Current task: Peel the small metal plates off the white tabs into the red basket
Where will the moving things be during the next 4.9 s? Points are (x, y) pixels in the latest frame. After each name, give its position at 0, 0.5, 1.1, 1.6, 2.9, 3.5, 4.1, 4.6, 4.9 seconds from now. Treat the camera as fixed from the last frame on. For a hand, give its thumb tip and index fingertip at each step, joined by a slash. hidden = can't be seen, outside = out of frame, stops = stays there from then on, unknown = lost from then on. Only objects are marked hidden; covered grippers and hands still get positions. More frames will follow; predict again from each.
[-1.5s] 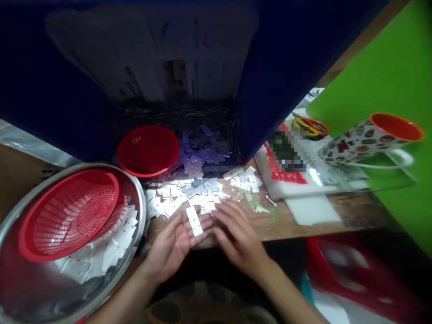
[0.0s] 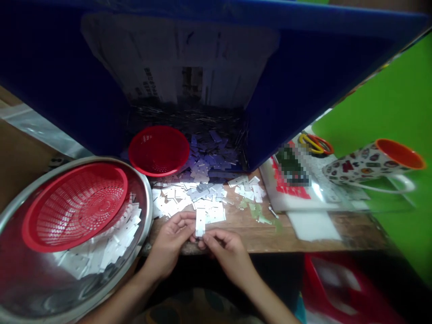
small metal plate: (200, 222) (180, 172) (172, 159) stops
small metal plate: hidden hidden hidden hidden (195, 218) (197, 219) (205, 208) hidden hidden
left hand: (196, 224)/(198, 219) (191, 222)/(192, 218) (194, 221)/(195, 217) (192, 222)/(193, 218) (195, 219)/(197, 205) (197, 223)/(195, 207) (190, 221)/(188, 210) (186, 227)/(186, 225) (190, 223)/(191, 211)
right hand: (201, 235)/(198, 244) (180, 180)/(178, 189) (206, 214)/(207, 205) (198, 195)/(194, 192) (206, 230)/(203, 221) (203, 228)/(206, 230) (212, 213)/(215, 213) (157, 242)/(155, 232) (206, 227)/(206, 219)

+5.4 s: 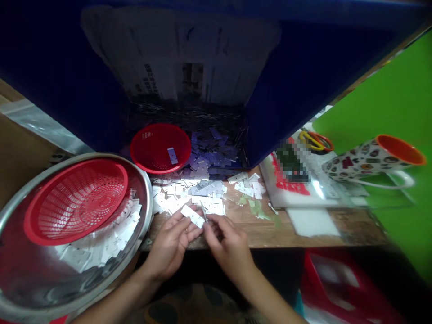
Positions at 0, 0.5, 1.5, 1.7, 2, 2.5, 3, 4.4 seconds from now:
small metal plate: (196, 219) (200, 209) (163, 160) stops
small metal plate: (187, 212) (190, 215) (192, 214) (196, 212) (195, 214) (121, 236) hidden hidden
left hand: (193, 216)/(195, 204) (191, 216)/(188, 211) (188, 216)/(193, 203) (190, 217)/(193, 214) (192, 218)/(191, 217) (187, 219)/(185, 212) (192, 213)/(192, 213) (198, 209)/(199, 199)
right hand: (209, 225)/(206, 219) (207, 215)/(205, 216) (204, 223)/(198, 217) (207, 213)/(207, 227) (205, 214)/(208, 230) (149, 228)/(142, 232) (201, 195)/(198, 179) (214, 223)/(199, 214)

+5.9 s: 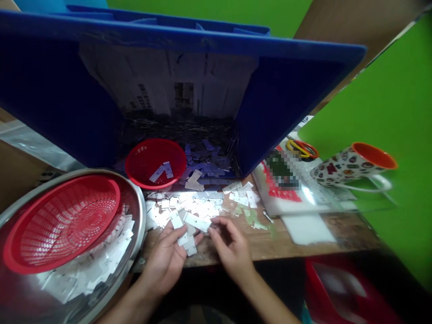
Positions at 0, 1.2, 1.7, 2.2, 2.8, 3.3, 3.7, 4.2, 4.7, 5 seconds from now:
handful of small metal plates: (186, 238) (182, 242) (183, 242) (184, 249) (181, 241) (182, 244) (184, 247) (183, 244) (183, 244) (186, 248)
small metal plate: hidden (195, 218) (170, 176) hidden hidden hidden hidden hidden hidden hidden
left hand: (189, 225)/(182, 206) (186, 227)/(187, 217) (185, 232)/(186, 214) (183, 226)/(193, 222) (174, 224)/(185, 214) (173, 218)/(189, 213) (188, 233)/(192, 220) (181, 234)/(188, 217) (183, 234)/(186, 213) (187, 234)/(194, 222)
right hand: (211, 230)/(210, 223) (205, 223)/(203, 221) (185, 197)/(182, 188) (194, 218)/(195, 216) (193, 223)/(193, 216) (180, 225)/(177, 223) (198, 224)/(196, 222) (198, 205)/(200, 201) (180, 225)/(179, 221) (186, 216)/(188, 214)

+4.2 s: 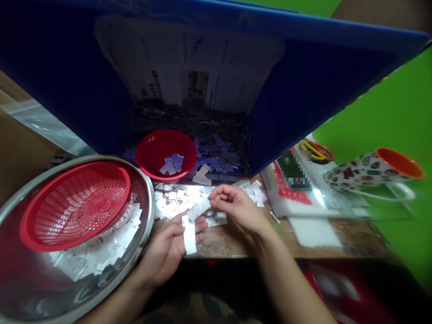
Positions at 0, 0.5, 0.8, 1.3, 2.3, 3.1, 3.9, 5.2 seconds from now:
handful of small metal plates: (190, 236) (190, 236) (193, 240) (188, 230) (191, 239) (191, 232) (186, 228) (182, 225)
left hand: (188, 226)/(195, 210) (191, 226)/(194, 206) (195, 227)/(201, 215) (191, 221)/(194, 207) (194, 231)/(199, 212) (193, 221)/(193, 204) (180, 208)/(189, 200) (173, 208)/(182, 196)
right hand: (208, 199)/(209, 195) (188, 218)/(187, 213) (195, 209)/(196, 207) (217, 227)/(216, 226) (203, 213)/(200, 212) (193, 192)/(192, 170) (195, 248)/(193, 246) (184, 221)/(190, 232)

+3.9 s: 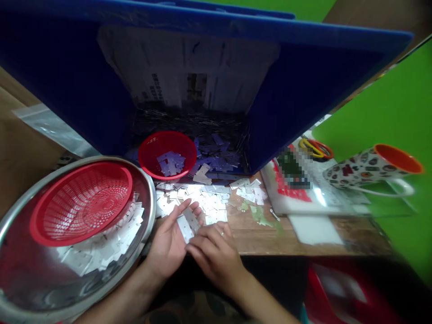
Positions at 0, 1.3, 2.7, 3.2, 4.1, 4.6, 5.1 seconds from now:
handful of small metal plates: hidden hidden hidden (203, 219) (200, 228) (199, 226) (192, 226)
left hand: (181, 205)/(190, 198) (174, 205)/(183, 194) (194, 206)/(204, 199) (199, 210)/(209, 207) (198, 216)/(199, 202) (198, 215)/(198, 202) (189, 210)/(190, 205)
right hand: (195, 244)/(193, 242) (185, 217)/(190, 228) (224, 203)/(214, 190) (215, 231)/(203, 217) (214, 218)/(211, 218) (208, 228)/(212, 213) (203, 213)/(201, 209)

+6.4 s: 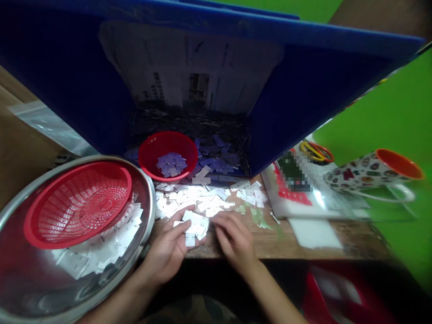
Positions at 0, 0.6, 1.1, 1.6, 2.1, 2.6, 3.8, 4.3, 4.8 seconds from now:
handful of small metal plates: (194, 229) (189, 227) (189, 230) (188, 229) (186, 227) (187, 223) (188, 226) (196, 231) (191, 229)
small metal plate: hidden hidden (195, 217) (202, 222) (198, 207) hidden hidden hidden hidden
small metal plate: hidden hidden hidden hidden hidden hidden hidden (205, 209) (208, 219)
left hand: (193, 219)/(194, 205) (191, 218)/(190, 205) (193, 217)/(192, 205) (192, 217)/(192, 207) (182, 211)/(188, 203) (184, 218)/(186, 202) (189, 225)/(189, 203) (192, 222)/(201, 214) (194, 221)/(195, 211)
right hand: (220, 225)/(211, 220) (198, 182)/(198, 179) (204, 225)/(204, 222) (219, 222)/(216, 218) (206, 203)/(206, 201) (195, 230)/(191, 212) (197, 197)/(192, 177) (215, 214)/(211, 211) (219, 216)/(215, 211)

